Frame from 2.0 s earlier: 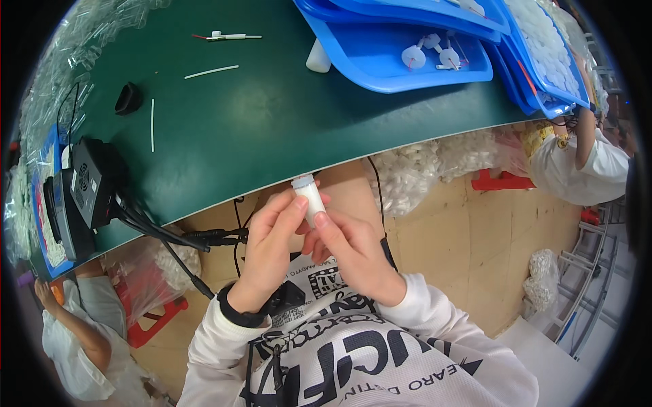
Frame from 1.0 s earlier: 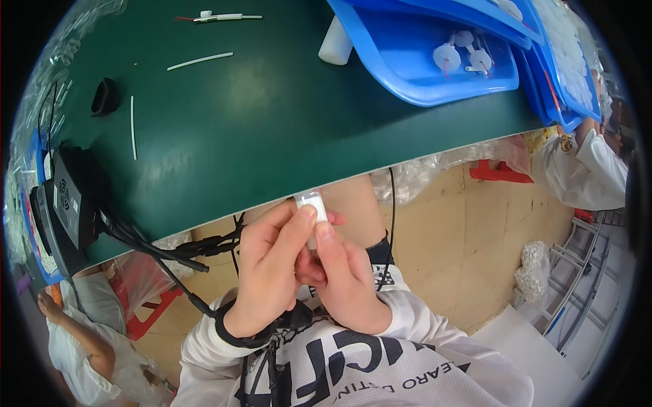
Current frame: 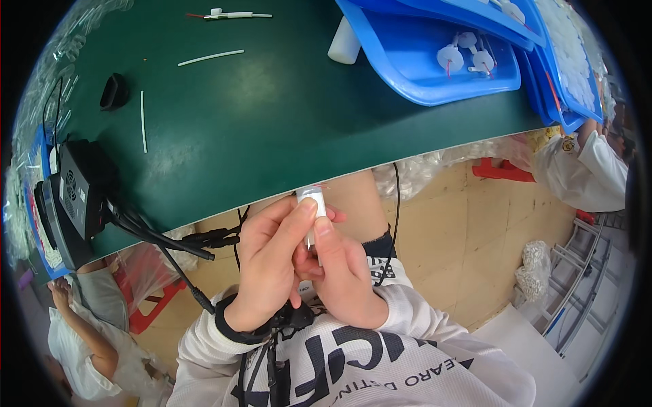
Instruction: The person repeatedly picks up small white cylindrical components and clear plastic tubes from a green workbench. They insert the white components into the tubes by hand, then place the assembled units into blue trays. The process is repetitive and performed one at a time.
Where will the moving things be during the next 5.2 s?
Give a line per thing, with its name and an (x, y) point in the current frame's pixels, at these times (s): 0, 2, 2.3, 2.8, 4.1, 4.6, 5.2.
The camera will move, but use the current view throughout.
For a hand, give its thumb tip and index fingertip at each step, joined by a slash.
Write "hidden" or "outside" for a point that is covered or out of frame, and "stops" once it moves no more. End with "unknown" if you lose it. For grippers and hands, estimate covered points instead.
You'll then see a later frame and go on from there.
clear tube assembly with white core and cap: (314, 207) (348, 228) (384, 215) hidden hidden hidden hidden
left hand: (303, 201)/(331, 209) (366, 241)/(342, 196) (403, 236)/(384, 192) (36, 110)/(59, 76) unknown
right hand: (323, 223)/(295, 255) (360, 260)/(376, 243) (382, 244)/(401, 234) (436, 139)/(440, 135) unknown

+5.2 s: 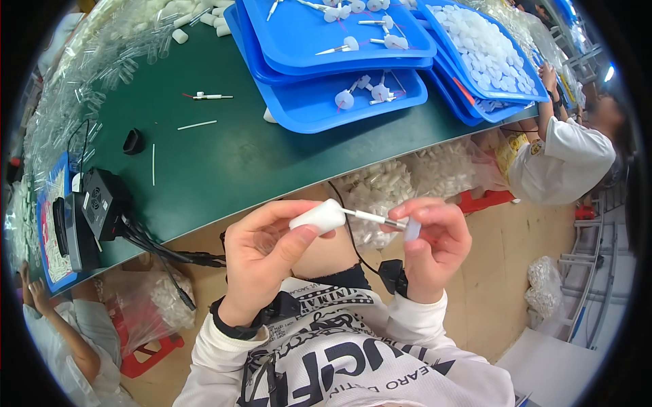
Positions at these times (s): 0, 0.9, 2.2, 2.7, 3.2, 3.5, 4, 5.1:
white foam cylinder: (318, 218) (325, 247) (325, 257) (326, 228) (310, 238) (308, 240) (295, 256) (287, 234)
translucent cap with stem and red wire: (412, 228) (401, 241) (352, 255) (357, 229) (341, 231) (332, 232) (316, 248) (287, 219)
clear plastic tube: (256, 249) (279, 271) (282, 277) (283, 263) (285, 249) (294, 246) (293, 257) (287, 235)
left hand: (311, 230)/(317, 203) (320, 258)/(319, 230) (329, 270)/(322, 240) (300, 264)/(293, 227) (300, 259)/(297, 224) (304, 252)/(297, 226) (307, 262)/(297, 242) (271, 234)/(277, 222)
right hand: (399, 242)/(413, 214) (397, 253)/(404, 228) (353, 269)/(354, 243) (342, 239)/(340, 209) (327, 239)/(315, 225) (321, 244)/(313, 227) (325, 258)/(320, 234) (277, 241)/(282, 228)

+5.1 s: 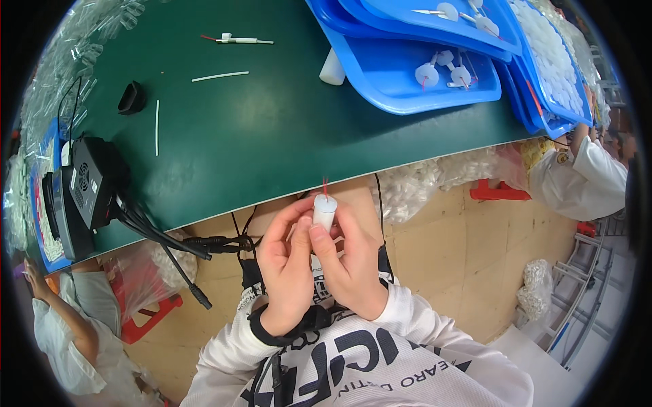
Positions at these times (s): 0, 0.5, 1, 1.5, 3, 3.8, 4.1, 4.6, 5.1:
translucent cap with stem and red wire: (325, 202) (318, 197) (320, 205) (321, 206) (316, 204) (316, 204) (312, 199) stops
clear plastic tube: (323, 222) (323, 223) (326, 225) (321, 226) (316, 230) (312, 231) (317, 228) (316, 215) (319, 216)
left hand: (304, 219)/(311, 203) (316, 216)/(336, 202) (317, 219)/(333, 209) (311, 215)/(329, 212) (297, 212)/(324, 223) (303, 206)/(315, 230) (310, 200)/(318, 228) (305, 204)/(319, 211) (303, 204)/(322, 189)
right hand: (313, 230)/(317, 212) (333, 211)/(302, 230) (336, 224)/(315, 254) (329, 226)/(303, 258) (330, 217)/(301, 259) (329, 216)/(297, 249) (334, 206)/(309, 248) (313, 228)/(292, 227) (310, 226)/(318, 199)

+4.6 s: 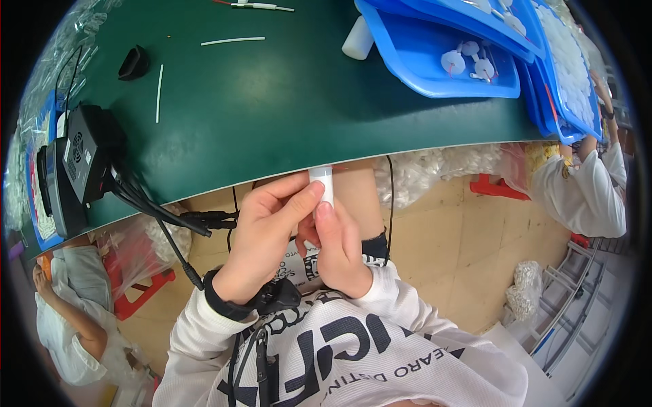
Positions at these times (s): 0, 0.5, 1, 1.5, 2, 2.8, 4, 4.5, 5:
white foam cylinder: (323, 192) (326, 194) (333, 197) (335, 242) (338, 240) hidden hidden hidden hidden
translucent cap with stem and red wire: (320, 171) (322, 175) (326, 173) (359, 227) (375, 240) hidden hidden hidden hidden
clear plastic tube: (323, 194) (326, 195) (333, 199) (332, 244) (333, 239) hidden hidden hidden hidden
left hand: (313, 182)/(326, 190) (310, 182)/(330, 167) (323, 187)/(339, 164) (355, 245)/(331, 214) (334, 251)/(289, 232) (66, 75)/(72, 56) outside unknown
right hand: (320, 208)/(296, 205) (316, 205)/(324, 177) (317, 213)/(325, 182) (418, 236)/(433, 201) (373, 250)/(384, 227) (431, 140)/(434, 141) (431, 209)/(428, 204) (591, 79)/(592, 62) (518, 16)/(516, 6)

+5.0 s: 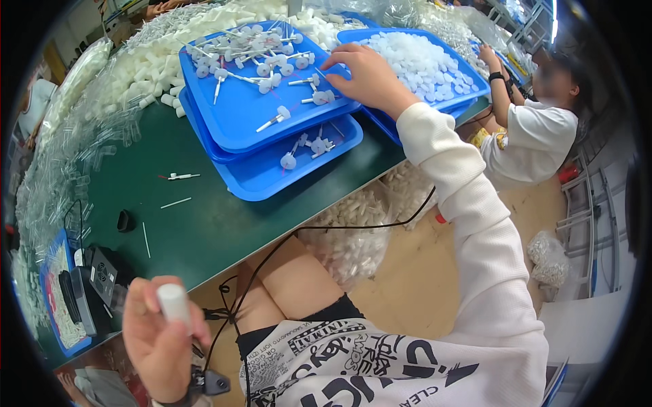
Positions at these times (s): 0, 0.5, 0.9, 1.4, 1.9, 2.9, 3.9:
white foam cylinder: (175, 307) (200, 259) (203, 256) (226, 277) (265, 276) (314, 317) (365, 367)
translucent cap with stem and red wire: hidden (300, 54) (274, 77) (283, 252) (296, 262) (337, 316) (378, 362)
clear plastic tube: hidden (154, 270) (147, 275) (161, 305) (210, 293) hidden hidden
left hand: (180, 320)/(152, 300) (193, 270)/(181, 273) (202, 272)/(175, 277) (229, 295)/(192, 298) (256, 286)/(229, 293) (286, 311)/(279, 320) unknown
right hand: (331, 75)/(329, 66) (280, 65)/(285, 57) (258, 62)/(264, 52) (282, 257)/(267, 251) (307, 263)/(292, 251) (345, 324)/(341, 308) (375, 370)/(376, 358)

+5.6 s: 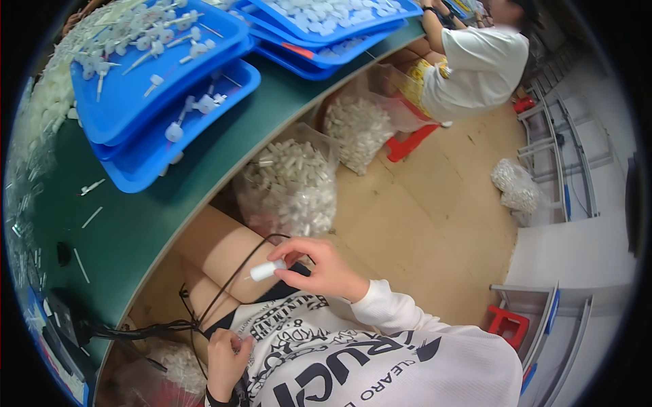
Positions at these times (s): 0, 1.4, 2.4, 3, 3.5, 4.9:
white foam cylinder: (263, 272) (204, 275) (190, 298) (196, 309) (189, 290) (189, 273)
translucent cap with stem and red wire: (280, 267) (222, 256) (205, 285) (213, 298) (195, 273) (181, 261)
clear plastic tube: hidden (195, 288) (189, 299) (194, 310) (189, 292) (189, 275)
left hand: (250, 341)/(238, 345) (207, 301)/(182, 282) (204, 305)/(176, 279) (213, 313)/(187, 290) (204, 293)/(190, 277) (178, 270)/(192, 257)
right hand: (279, 273)/(274, 259) (224, 277)/(195, 255) (215, 298)/(190, 268) (224, 311)/(196, 285) (202, 279)/(182, 253) (192, 271)/(191, 293)

